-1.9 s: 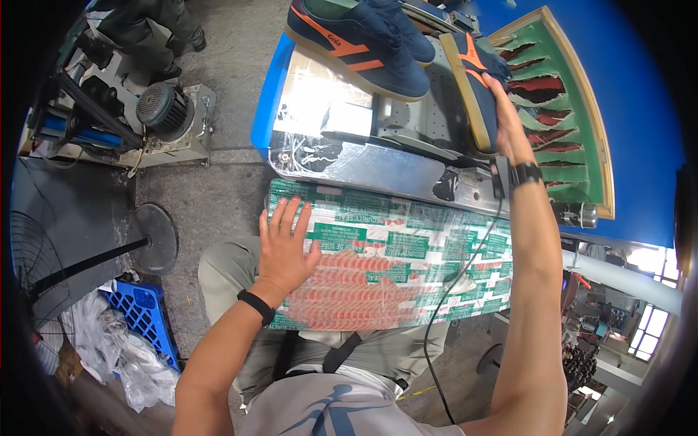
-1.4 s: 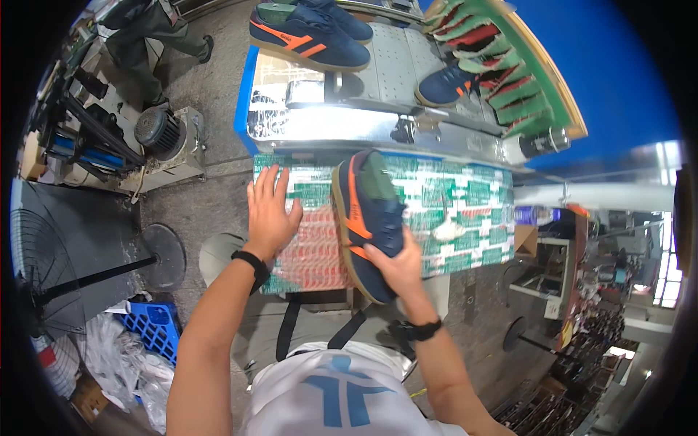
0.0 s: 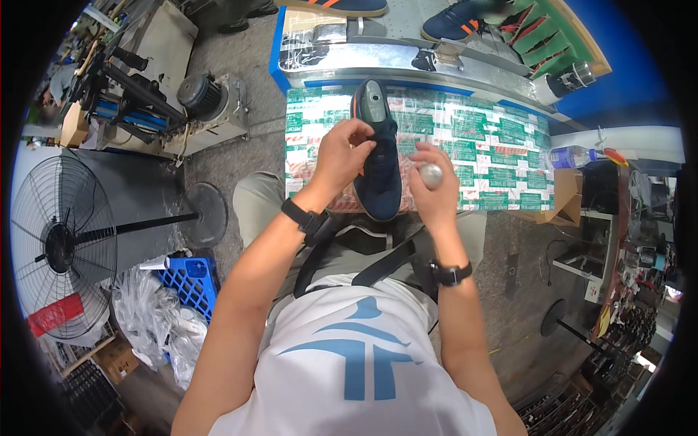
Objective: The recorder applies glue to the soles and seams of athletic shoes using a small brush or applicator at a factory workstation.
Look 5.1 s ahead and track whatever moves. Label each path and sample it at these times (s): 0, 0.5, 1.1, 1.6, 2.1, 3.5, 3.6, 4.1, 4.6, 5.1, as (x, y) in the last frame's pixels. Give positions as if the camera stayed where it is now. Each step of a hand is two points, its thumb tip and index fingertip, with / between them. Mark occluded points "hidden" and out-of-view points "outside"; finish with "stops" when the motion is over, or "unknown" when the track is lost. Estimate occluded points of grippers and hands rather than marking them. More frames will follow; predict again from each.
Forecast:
metal-tipped tool with white handle: (429, 173) (400, 134) (473, 164) (414, 183) (372, 190) (378, 225) (411, 190) (436, 217) (416, 180) (419, 219)
left hand: (372, 144)/(370, 131) (382, 124)/(385, 119) (266, 79)/(274, 81) (388, 107)/(360, 88) (389, 109)/(362, 83) (387, 112)/(360, 87) (395, 109)/(360, 86) (392, 114)/(355, 81) (397, 114)/(362, 82) (399, 116)/(365, 85)
right hand: (412, 170)/(414, 154) (385, 132)/(393, 122) (465, 150)/(471, 139) (434, 174)/(405, 151) (360, 203)/(352, 172) (366, 239)/(365, 196) (394, 203)/(401, 160) (429, 231)/(426, 180) (402, 190)/(409, 151) (406, 228)/(416, 178)

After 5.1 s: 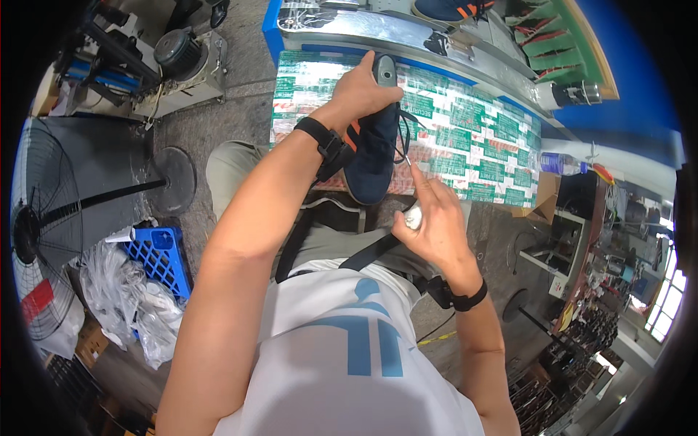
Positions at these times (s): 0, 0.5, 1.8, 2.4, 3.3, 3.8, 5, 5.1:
navy sneaker with orange stripes: (372, 131) (370, 126) (382, 129) outside outside stops
navy sneaker with orange stripes: (449, 9) (449, 9) (449, 9) (449, 9) (473, 7) (403, 100) (354, 140) (354, 140)
metal-tipped tool with white handle: (413, 207) (377, 177) (432, 151) (432, 151) (432, 151) hidden (412, 183) (409, 182)
left hand: (400, 94)/(364, 56) (400, 96)/(364, 56) (324, 98)/(313, 71) (326, 107)/(318, 76) (315, 111)/(311, 78) (312, 98)/(309, 76) (332, 112)/(331, 111) (329, 109)/(329, 109)
right hand: (398, 214)/(415, 163) (367, 183)/(382, 136) (374, 135)/(392, 126) outside outside/(479, 2) (412, 96)/(420, 81) (407, 184)/(405, 157) (407, 182)/(402, 155)

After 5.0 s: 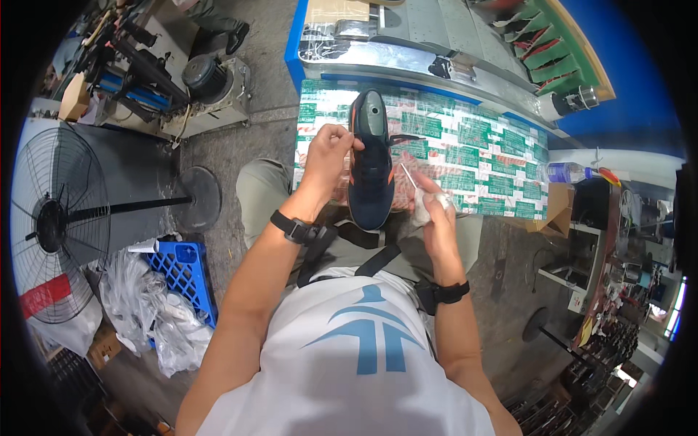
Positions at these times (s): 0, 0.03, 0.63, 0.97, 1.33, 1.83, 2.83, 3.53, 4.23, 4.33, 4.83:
metal-tipped tool with white handle: (423, 198) (420, 197) (393, 192) (352, 208) (402, 184) (450, 269) (375, 204) (402, 197) (402, 210) stops
left hand: (351, 135)/(350, 135) (348, 133)/(348, 133) (378, 123)/(366, 95) (376, 125)/(363, 95) (394, 121)/(361, 88) (378, 120)/(362, 92) (388, 119)/(360, 88) (390, 121)/(358, 90) (395, 128)/(370, 95) (395, 129)/(370, 95) (397, 129)/(376, 98)
right hand: (420, 200)/(417, 176) (419, 197)/(415, 174) (378, 203)/(389, 171) (341, 221)/(343, 189) (389, 195)/(398, 158) (438, 276)/(445, 245) (366, 210)/(376, 168) (389, 210)/(396, 169) (391, 219)/(403, 178) stops

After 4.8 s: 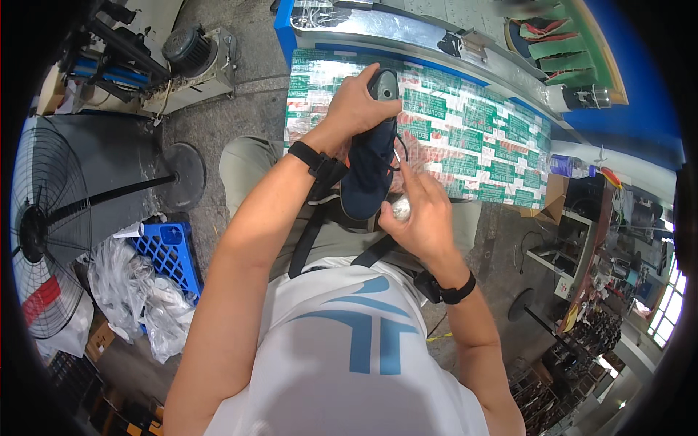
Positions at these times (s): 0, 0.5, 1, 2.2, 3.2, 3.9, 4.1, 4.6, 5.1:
navy sneaker with orange stripes: (371, 145) (372, 142) (370, 149) (337, 146) outside stops
navy sneaker with orange stripes: (521, 38) (521, 38) (521, 38) (521, 38) (513, 24) (539, 25) (434, 73) (353, 134) (344, 129)
metal-tipped tool with white handle: (400, 199) (406, 200) (440, 165) (444, 166) (431, 171) (432, 169) (436, 169) (454, 172) (360, 178)
left hand: (398, 106)/(375, 70) (396, 103)/(372, 66) (393, 106)/(371, 76) (346, 148)/(339, 120) (499, 19)/outside outside (384, 89)/(364, 55) (318, 138)/(319, 139) (368, 82)/(335, 55)
right hand: (387, 207)/(404, 162) (399, 205)/(409, 160) (431, 170)/(454, 143) (435, 168)/(458, 147) (430, 172)/(440, 154) (431, 170)/(443, 151) (432, 166)/(446, 146) (441, 170)/(459, 154) (352, 179)/(365, 137)

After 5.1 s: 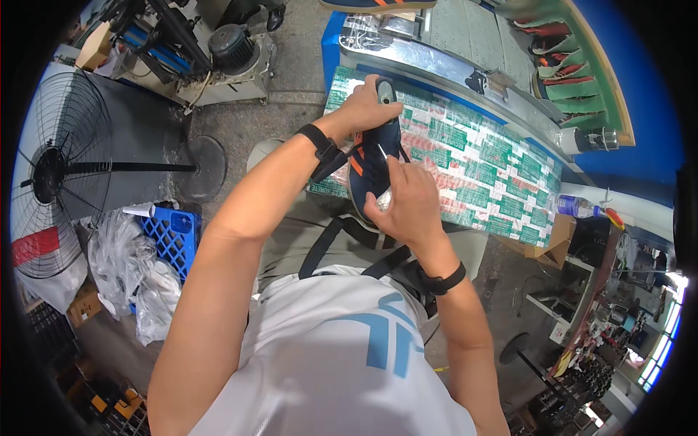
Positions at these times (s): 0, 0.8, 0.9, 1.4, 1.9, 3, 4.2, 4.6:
navy sneaker with orange stripes: (374, 147) (374, 153) (374, 153) (375, 151) (376, 149) (368, 146) outside outside
metal-tipped tool with white handle: (384, 192) (416, 212) (421, 239) (385, 202) (364, 213) (407, 209) (448, 184) (448, 185)
left hand: (401, 108)/(374, 80) (399, 116)/(373, 83) (402, 114)/(375, 81) (401, 115)/(371, 79) (401, 116)/(375, 80) (392, 106)/(372, 72) (373, 1)/outside (440, 2)/outside
right hand: (376, 193)/(393, 155) (410, 213)/(420, 171) (413, 241)/(423, 198) (373, 206)/(389, 159) (348, 220)/(362, 179) (390, 209)/(411, 172) (443, 181)/(469, 157) (443, 182)/(465, 159)

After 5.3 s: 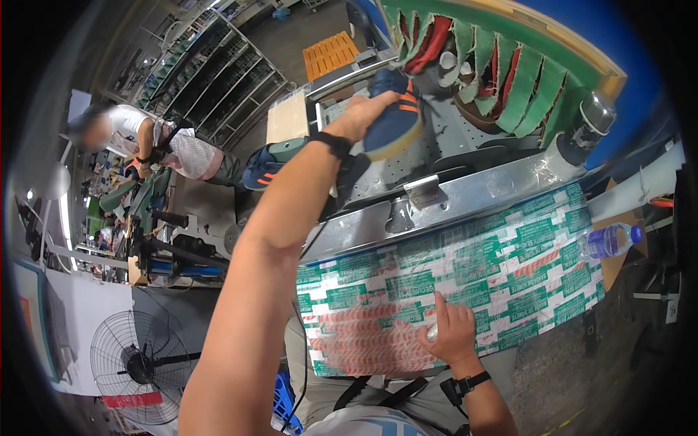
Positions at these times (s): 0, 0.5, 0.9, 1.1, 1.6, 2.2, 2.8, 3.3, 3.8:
navy sneaker with orange stripes: (392, 113) (330, 330) (347, 361) (340, 361) (331, 369) (344, 365) (352, 358) (352, 353) (347, 357)
metal-tipped tool with white handle: (433, 328) (438, 319) (423, 355) (374, 389) (362, 383) (376, 398) (414, 421) (365, 392) (373, 407)
left hand: (400, 96)/(392, 112) (348, 330)/(328, 305) (342, 336)/(334, 321) (347, 312)/(334, 287) (353, 315)/(349, 286) (362, 308)/(354, 283) (370, 303)/(347, 279) stops
right hand: (429, 327)/(440, 294) (431, 319)/(440, 285) (408, 359)/(419, 327) (370, 389)/(363, 358) (353, 389)/(355, 359) (362, 405)/(364, 375) (407, 422)/(402, 389) (361, 392)/(355, 363) (366, 407)/(361, 375)

